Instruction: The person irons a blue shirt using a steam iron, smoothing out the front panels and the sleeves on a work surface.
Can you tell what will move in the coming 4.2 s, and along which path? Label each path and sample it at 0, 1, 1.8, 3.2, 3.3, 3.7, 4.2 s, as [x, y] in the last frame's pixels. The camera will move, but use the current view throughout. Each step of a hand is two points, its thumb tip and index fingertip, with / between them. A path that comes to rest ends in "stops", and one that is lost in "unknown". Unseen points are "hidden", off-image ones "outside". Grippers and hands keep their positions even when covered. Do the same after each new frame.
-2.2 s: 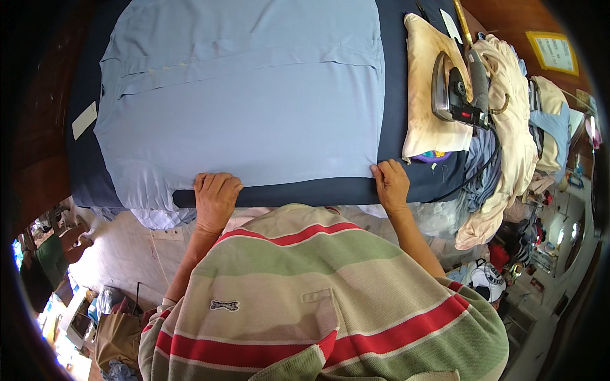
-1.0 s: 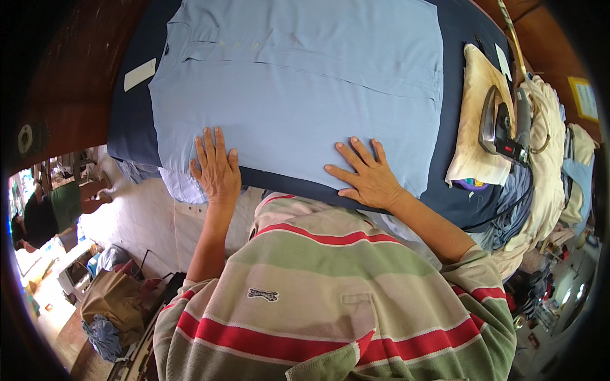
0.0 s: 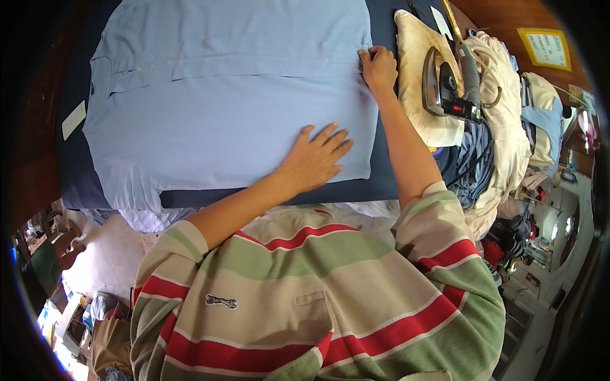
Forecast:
steam iron: [449, 89] [450, 92] [409, 110] [208, 117] [160, 118] [123, 108] [111, 110]
light blue buttoned shirt: [234, 86] [234, 77] [234, 77] [227, 62] [221, 62] [194, 71] [173, 76]
left hand: [339, 168]/[348, 142] [358, 194]/[375, 175] [217, 153]/[209, 133] [102, 126]/[97, 131] [101, 120]/[98, 126] stops
right hand: [362, 52]/[372, 53] [447, 70]/[466, 60] [410, 87]/[424, 60] [197, 109]/[207, 78] [149, 110]/[156, 82] [113, 99]/[118, 73] [97, 103]/[117, 81]

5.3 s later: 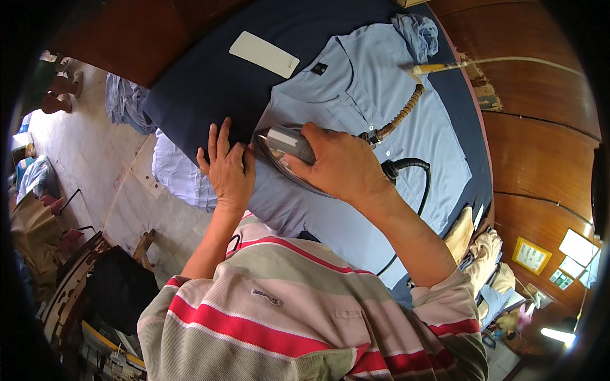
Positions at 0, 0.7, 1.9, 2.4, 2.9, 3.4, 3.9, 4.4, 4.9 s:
steam iron: [303, 162] [305, 145] [304, 145] [290, 157] [365, 194] [423, 125] [353, 100] [347, 115] [329, 116]
white hang tag: [264, 54] [264, 54] [264, 54] [264, 54] [264, 54] [259, 47] [250, 39] stops
left hand: [248, 148]/[243, 150] [245, 150]/[244, 148] [276, 79]/[275, 79] [243, 152]/[240, 150] [259, 107]/[255, 90] [255, 63]/[263, 38] [269, 93]/[263, 88] [264, 92]/[258, 91] [263, 92]/[261, 89]
right hand: [289, 154]/[312, 136] [295, 117]/[322, 113] [294, 115]/[320, 112] [273, 135]/[296, 123] [368, 186]/[375, 164] [429, 109]/[432, 89] [340, 94]/[351, 75] [339, 105]/[354, 85] [316, 107]/[329, 89]

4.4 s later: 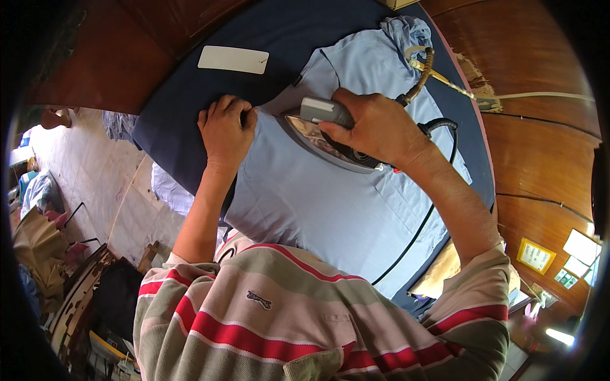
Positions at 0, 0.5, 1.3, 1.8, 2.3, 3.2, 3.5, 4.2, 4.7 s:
steam iron: [335, 136] [316, 138] [297, 140] [293, 184] [287, 180] [398, 148] [374, 117] [414, 198] [423, 202]
left hand: [252, 112]/[247, 111] [251, 112]/[250, 109] [240, 163]/[234, 163] [236, 170]/[232, 171] [223, 169]/[224, 163] [309, 103]/[313, 84] [286, 120]/[290, 100] [345, 124]/[355, 99] [342, 114]/[352, 86]
right hand: [324, 127]/[341, 104] [301, 130]/[315, 109] [276, 124]/[297, 106] [279, 186]/[299, 160] [273, 189]/[291, 164] [399, 137]/[406, 118] [363, 96]/[374, 85] [419, 185]/[428, 182] [431, 184]/[435, 185]

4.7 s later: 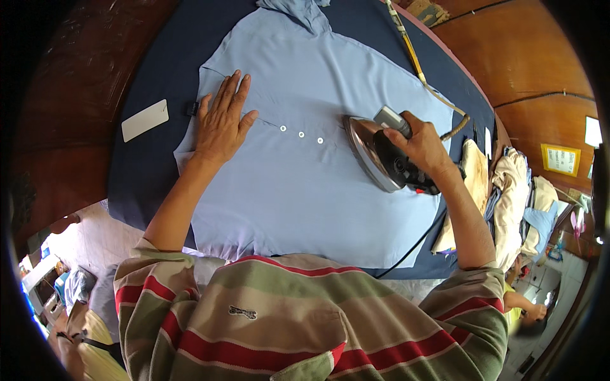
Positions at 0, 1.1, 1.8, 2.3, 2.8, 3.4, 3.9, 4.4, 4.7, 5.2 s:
steam iron: [389, 154] [321, 101] [448, 123] [394, 99] [380, 68] [371, 77] [376, 158] [369, 170] [387, 139] [302, 105]
left hand: [255, 109]/[250, 79] [250, 101]/[248, 80] [259, 96]/[261, 68] [340, 44]/[335, 37] [324, 30]/[319, 25] [265, 106]/[265, 77] [263, 120]/[263, 86] unknown
right hand: [386, 130]/[398, 128] [301, 108]/[295, 82] [447, 106]/[452, 97] [389, 82]/[394, 74] [369, 37]/[377, 33] [355, 53]/[361, 37] [374, 142]/[385, 126] [372, 170]/[377, 150] [389, 121]/[397, 105] [286, 94]/[296, 73]

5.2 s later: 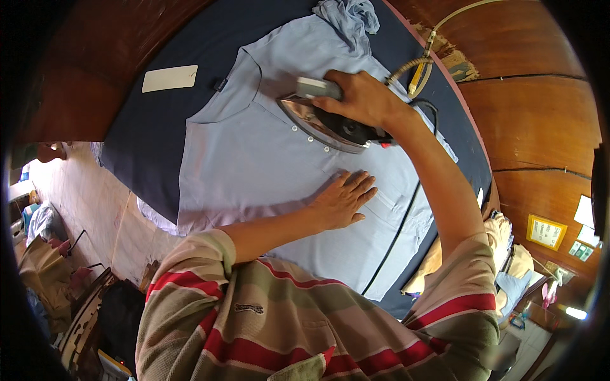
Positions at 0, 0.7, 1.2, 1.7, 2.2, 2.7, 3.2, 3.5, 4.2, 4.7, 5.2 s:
steam iron: [326, 118] [355, 142] [366, 189] [361, 198] [359, 205] [320, 196] [281, 177] [265, 152] [338, 252] [409, 245] [432, 215]
left hand: [362, 215]/[372, 189] [362, 221]/[372, 197] [286, 113]/[296, 86] unknown
right hand: [316, 102]/[329, 86] [350, 127]/[359, 114] [366, 168]/[380, 163] [362, 189]/[374, 180] [358, 200]/[369, 181] [319, 186]/[337, 167] [276, 155]/[298, 145] [261, 129]/[282, 118] [346, 267]/[356, 242] [412, 237]/[423, 231] [442, 197]/[445, 196]

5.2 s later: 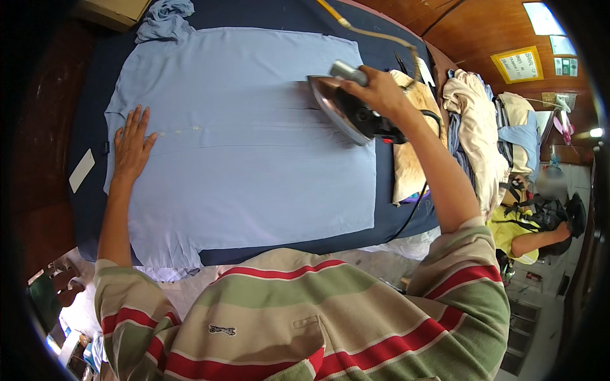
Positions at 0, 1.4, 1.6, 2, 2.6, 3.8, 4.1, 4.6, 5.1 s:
steam iron: [353, 108] [346, 102] [342, 95] [351, 96] [366, 135] [351, 139] [353, 151] [382, 165] [383, 153]
left hand: [152, 132]/[146, 109] [296, 176]/[308, 145] [369, 176]/[375, 150] [381, 170]/[379, 144] [139, 133]/[123, 124] [136, 135]/[120, 126] unknown
right hand: [342, 83]/[356, 81] [332, 91]/[336, 80] [333, 83]/[336, 68] [342, 82]/[344, 67] [362, 130]/[366, 116] [347, 139]/[347, 121] [354, 164]/[345, 143] [392, 135]/[396, 143] [387, 123]/[394, 131]

